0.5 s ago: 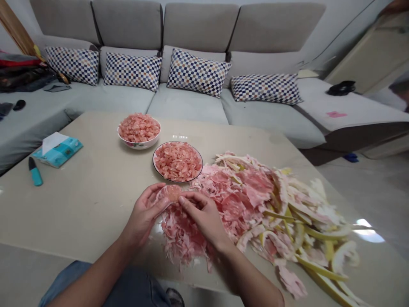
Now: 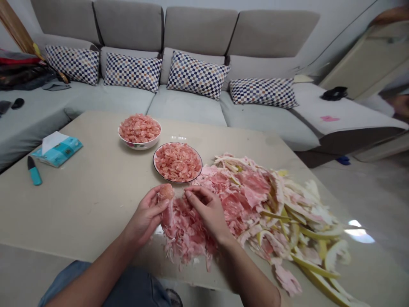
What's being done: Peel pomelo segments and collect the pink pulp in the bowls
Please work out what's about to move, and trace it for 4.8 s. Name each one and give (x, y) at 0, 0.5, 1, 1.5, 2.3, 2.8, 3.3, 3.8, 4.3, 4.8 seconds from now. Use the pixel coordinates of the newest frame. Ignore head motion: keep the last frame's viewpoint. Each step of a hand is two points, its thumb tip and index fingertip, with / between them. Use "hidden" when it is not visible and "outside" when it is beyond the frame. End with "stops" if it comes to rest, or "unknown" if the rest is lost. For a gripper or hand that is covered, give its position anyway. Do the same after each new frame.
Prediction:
pink pomelo segment: (167, 202) (165, 202) (164, 203) (163, 200) (161, 191) (164, 196) (169, 205) (169, 200) (170, 202) (166, 201)
left hand: (170, 200)/(168, 186) (165, 199)/(167, 183) (163, 199)/(167, 184) (164, 196)/(164, 184) (166, 196)/(157, 184) (171, 200)/(160, 188) (171, 201)/(169, 187) (176, 204)/(174, 189) (175, 208)/(179, 196) (173, 203)/(178, 193)
right hand: (187, 193)/(185, 192) (185, 162)/(181, 163) (169, 191)/(166, 191) (183, 169)/(178, 171) (170, 196)/(167, 195) (173, 199)/(171, 201) (174, 203)/(176, 205) (173, 204)/(171, 205) (187, 195)/(185, 195) (175, 195)/(175, 179)

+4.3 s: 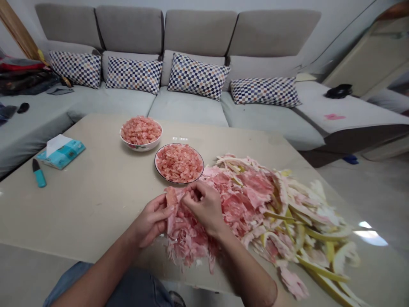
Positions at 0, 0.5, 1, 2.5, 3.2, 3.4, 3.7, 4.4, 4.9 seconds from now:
pink pomelo segment: (171, 203) (168, 201) (167, 200) (170, 200) (164, 200) (168, 203) (166, 203) (143, 185) (144, 188)
left hand: (176, 208)/(180, 196) (174, 204)/(179, 193) (175, 201)/(177, 193) (170, 198)/(174, 199) (164, 197)/(166, 194) (173, 203)/(170, 195) (177, 210)/(170, 197) (158, 187)/(159, 183) (160, 190)/(158, 191)
right hand: (188, 195)/(186, 195) (176, 196)/(176, 180) (176, 194)/(179, 197) (185, 191)/(190, 196) (186, 208)/(182, 201) (188, 204)/(187, 206) (175, 203)/(174, 203) (160, 188)/(160, 184) (161, 189)/(161, 192)

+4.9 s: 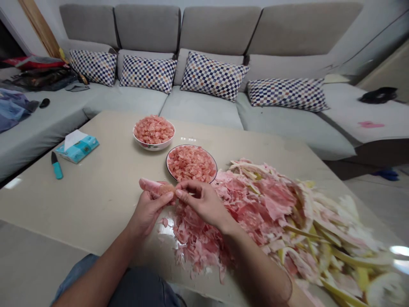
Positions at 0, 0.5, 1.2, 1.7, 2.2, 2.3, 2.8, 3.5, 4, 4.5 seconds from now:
pink pomelo segment: (158, 188) (159, 189) (156, 186) (153, 185) (156, 192) (156, 192) (159, 194) (156, 192) (155, 193) (164, 164)
left hand: (174, 193)/(172, 193) (173, 193)/(172, 193) (168, 188)/(166, 191) (166, 184)/(163, 180) (172, 189)/(171, 188) (172, 189)/(171, 188) (174, 190)/(173, 187) (170, 186)/(169, 184) (171, 188)/(168, 185) (180, 164)/(175, 164)
right hand: (175, 191)/(174, 194) (176, 191)/(174, 196) (176, 187)/(174, 188) (177, 183)/(171, 180) (174, 191)/(171, 187) (174, 191)/(172, 188) (174, 191)/(173, 189) (177, 186)/(174, 184) (174, 189)/(170, 185) (198, 163)/(194, 159)

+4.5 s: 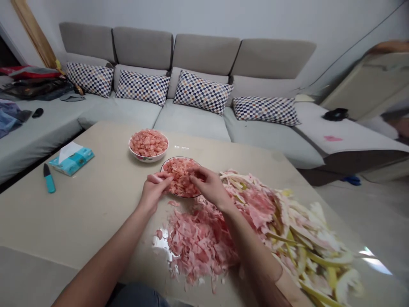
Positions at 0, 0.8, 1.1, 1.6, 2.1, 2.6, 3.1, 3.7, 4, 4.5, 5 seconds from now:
pink pomelo segment: (159, 177) (157, 158) (151, 161) (154, 178) (165, 194) (158, 189) (161, 188) (158, 189) stops
left hand: (174, 177)/(170, 177) (173, 161)/(167, 160) (165, 159)/(162, 158) (164, 178)/(161, 177) (175, 199)/(173, 194) (167, 191)/(164, 187) (170, 192)/(168, 188) (170, 194)/(167, 188) (169, 193)/(166, 188) (166, 191)/(165, 188) (166, 190)/(165, 187)
right hand: (190, 177)/(186, 172) (187, 164)/(180, 161) (190, 162)/(185, 160) (184, 189)/(180, 185) (175, 202)/(176, 193) (177, 185)/(174, 184) (180, 183)/(177, 178) (171, 191)/(169, 190) (171, 189)/(169, 189) (172, 189)/(170, 188) (178, 183)/(176, 184)

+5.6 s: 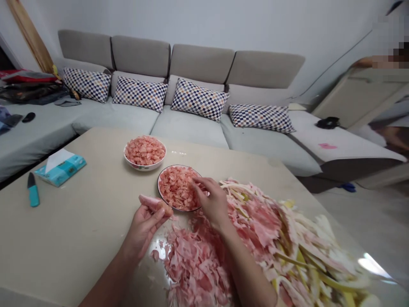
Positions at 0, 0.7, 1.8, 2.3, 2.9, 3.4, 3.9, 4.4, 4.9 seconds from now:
pink pomelo segment: (156, 205) (154, 205) (152, 204) (153, 205) (153, 206) (152, 206) (151, 205) (151, 205) (154, 194)
left hand: (165, 208)/(163, 207) (164, 208)/(161, 205) (160, 205)/(159, 206) (161, 207)/(157, 202) (165, 209)/(159, 204) (167, 210)/(160, 204) (167, 210)/(159, 204) (167, 210)/(159, 205) (171, 197)/(162, 194)
right hand: (195, 185)/(192, 180) (171, 209)/(171, 198) (172, 205)/(166, 201) (173, 207)/(168, 206) (171, 209)/(165, 206) (167, 214)/(167, 211) (170, 213)/(161, 209) (172, 214)/(166, 210) (185, 200)/(182, 197)

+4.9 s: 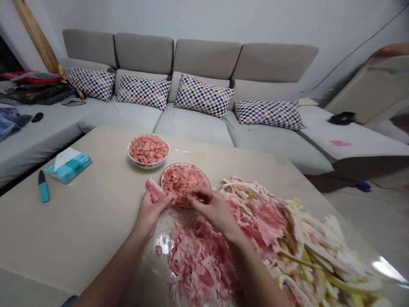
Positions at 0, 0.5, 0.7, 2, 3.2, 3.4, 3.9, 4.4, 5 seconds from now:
pink pomelo segment: (157, 191) (173, 163) (174, 160) (170, 159) (168, 206) stops
left hand: (173, 194)/(165, 191) (190, 171)/(180, 168) (191, 169)/(180, 166) (186, 166)/(180, 165) (176, 213)/(173, 206) (177, 215)/(174, 207) (176, 217)/(174, 208) (176, 217)/(174, 207) (175, 214)/(173, 206)
right hand: (187, 197)/(184, 194) (199, 183)/(193, 177) (203, 183)/(197, 176) (199, 175)/(189, 170) (189, 215)/(182, 214) (192, 216)/(184, 215) (192, 218)/(187, 219) (189, 220)/(184, 222) (200, 220)/(194, 221)

